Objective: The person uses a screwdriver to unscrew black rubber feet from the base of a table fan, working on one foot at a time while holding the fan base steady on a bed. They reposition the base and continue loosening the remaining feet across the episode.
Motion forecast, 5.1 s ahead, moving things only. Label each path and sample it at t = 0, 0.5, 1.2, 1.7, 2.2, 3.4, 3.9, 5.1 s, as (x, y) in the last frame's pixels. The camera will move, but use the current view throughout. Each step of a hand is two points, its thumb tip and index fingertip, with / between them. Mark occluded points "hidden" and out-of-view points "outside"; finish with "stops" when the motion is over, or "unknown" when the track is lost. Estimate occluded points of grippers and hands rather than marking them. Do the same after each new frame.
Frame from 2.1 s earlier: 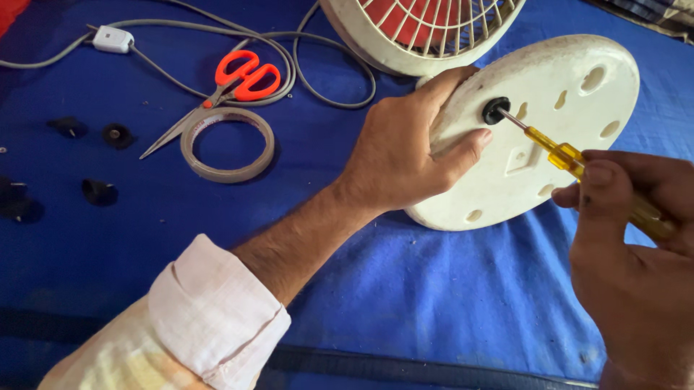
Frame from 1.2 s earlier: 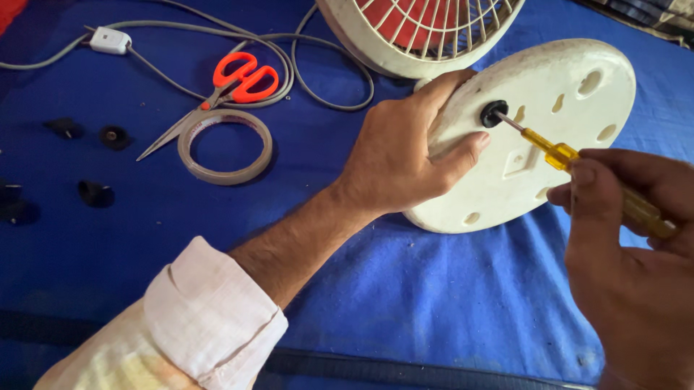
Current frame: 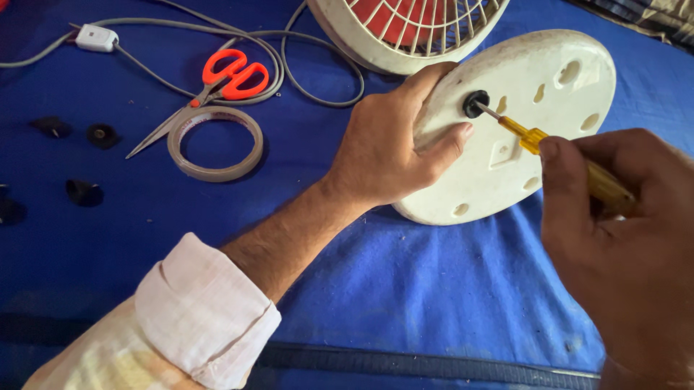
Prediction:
white table fan: (501, 108) (505, 109) (503, 107) (503, 108) (503, 108) (505, 109) (501, 108) (473, 104)
black rubber foot: (475, 104) (478, 106) (477, 105) (477, 104) (477, 105) (477, 104) (478, 105) (457, 84)
left hand: (466, 132)/(456, 64) (464, 132)/(454, 64) (466, 133)/(453, 62) (468, 132)/(453, 59) (468, 130)/(456, 58) (468, 132)/(455, 60) (468, 132)/(455, 57) (469, 87)/(455, 62)
right hand: (552, 150)/(565, 156) (545, 163)/(563, 169) (550, 163)/(565, 138) (534, 162)/(563, 131) (560, 156)/(587, 144) (543, 164)/(590, 135) (579, 160)/(586, 181) unknown

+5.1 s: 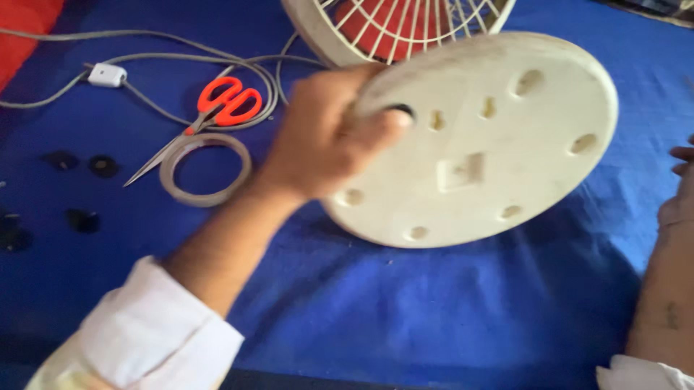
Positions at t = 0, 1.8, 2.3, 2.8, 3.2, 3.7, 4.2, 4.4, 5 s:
white table fan: (461, 119) (470, 93) (470, 93) (470, 93) (470, 93) (482, 102) (481, 103) (471, 98) (477, 102)
yellow screwdriver: hidden hidden hidden (631, 82) (638, 90) (626, 67) (612, 64) hidden hidden
black rubber foot: (401, 113) (478, 125) stops
black rubber foot: (82, 221) hidden (117, 204) (155, 189) (301, 120) (407, 107) (407, 197) (404, 200) (375, 212)
left hand: (402, 119)/(399, 90) (156, 202)/(103, 153) (118, 223)/(109, 203) (175, 206)/(160, 181) (354, 155)/(323, 119) (406, 118)/(431, 85) (416, 209)/(416, 191) (413, 211)/(412, 197) (376, 227)/(374, 212)

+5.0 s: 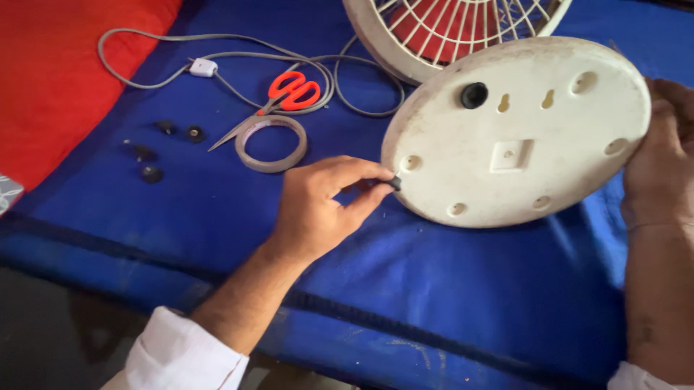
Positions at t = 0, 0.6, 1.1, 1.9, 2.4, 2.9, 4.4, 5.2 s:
white table fan: (506, 106) (507, 105) (506, 106) (549, 95) (563, 83) (559, 82) stops
black rubber foot: (393, 183) (409, 175) (405, 164) (466, 126) (487, 102) (485, 107) (492, 107) (502, 104)
left hand: (390, 189)/(387, 174) (407, 175)/(401, 162) (410, 164)/(397, 118) (475, 131)/(454, 87) (497, 109)/(479, 61) (492, 137)/(480, 45) (498, 136)/(483, 43) (510, 139)/(494, 41)
right hand: (658, 101)/(650, 87) (659, 98)/(652, 81) (661, 95)/(653, 76) outside/(665, 68) outside outside (531, 152)/(547, 153) (527, 142)/(551, 138)

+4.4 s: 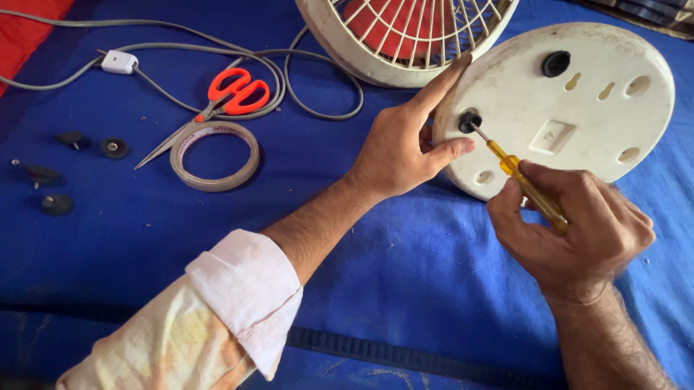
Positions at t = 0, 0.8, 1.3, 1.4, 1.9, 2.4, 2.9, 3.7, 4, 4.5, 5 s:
yellow screwdriver: (518, 174) (531, 169) (555, 150) (551, 150) (532, 166) (543, 152) (541, 157) (540, 164) (534, 160) (542, 155) (518, 164)
black rubber foot: (470, 121) (485, 122) (480, 122) (479, 121) (480, 126) (479, 124) (475, 122) (479, 121) (477, 120) (477, 121) (471, 123)
left hand: (476, 151)/(460, 55) (489, 155)/(476, 56) (488, 156)/(468, 63) (488, 155)/(472, 59) (484, 160)/(470, 63) (486, 157)/(469, 61) (482, 156)/(465, 60) (486, 155)/(472, 57) (482, 153)/(468, 58) (482, 152)/(469, 58) (478, 153)/(462, 60)
right hand: (514, 172)/(532, 173) (518, 167)/(543, 164) (564, 161)/(594, 146) (557, 162)/(581, 148) (535, 173)/(557, 177) (568, 182)/(590, 177) (563, 202)/(587, 192) (563, 183)/(588, 148) (547, 185)/(590, 183) (559, 182)/(600, 175) (536, 184)/(573, 180)

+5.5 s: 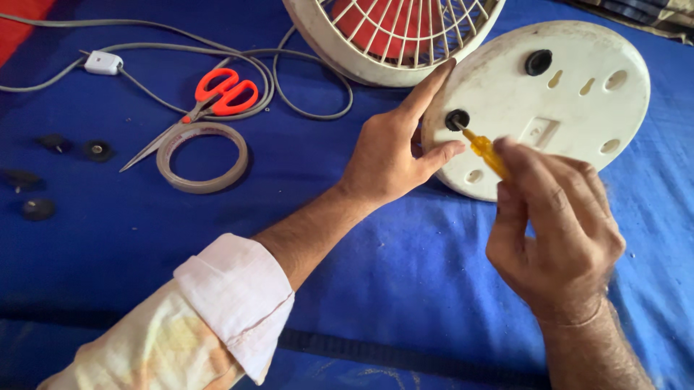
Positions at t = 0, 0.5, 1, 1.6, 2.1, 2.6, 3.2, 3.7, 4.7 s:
yellow screwdriver: (491, 156) (508, 157) (518, 150) (507, 153) (507, 157) (507, 154) (528, 152) (515, 154) (518, 159)
right hand: (510, 172)/(513, 145) (518, 175)/(526, 161) (525, 171)/(549, 149) (526, 181)/(520, 153) (507, 172)/(526, 157) (519, 170)/(535, 162) (520, 154)/(559, 147) (521, 163)/(541, 166) (532, 164)/(554, 159)

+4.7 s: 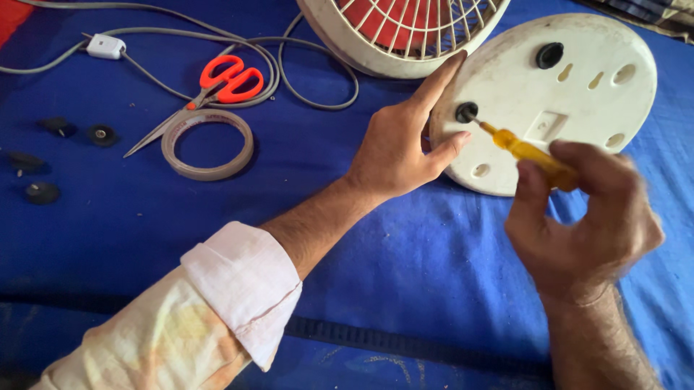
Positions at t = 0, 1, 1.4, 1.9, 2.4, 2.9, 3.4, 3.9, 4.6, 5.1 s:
yellow screwdriver: (524, 152) (505, 157) (512, 159) (517, 154) (511, 160) (549, 165) (531, 157) (539, 149) (544, 158) (533, 154)
left hand: (468, 138)/(453, 53) (462, 124)/(456, 50) (468, 132)/(454, 51) (472, 126)/(457, 52) (466, 126)/(455, 47) (473, 123)/(457, 53) (471, 126)/(457, 54) stops
right hand: (537, 157)/(559, 152) (516, 164)/(530, 151) (510, 166)/(545, 168) (522, 165)/(540, 158) (501, 170)/(546, 172) (553, 185)/(579, 175) (535, 176)/(553, 171) (551, 172)/(566, 167) (556, 171)/(571, 169) (548, 163)/(557, 163)

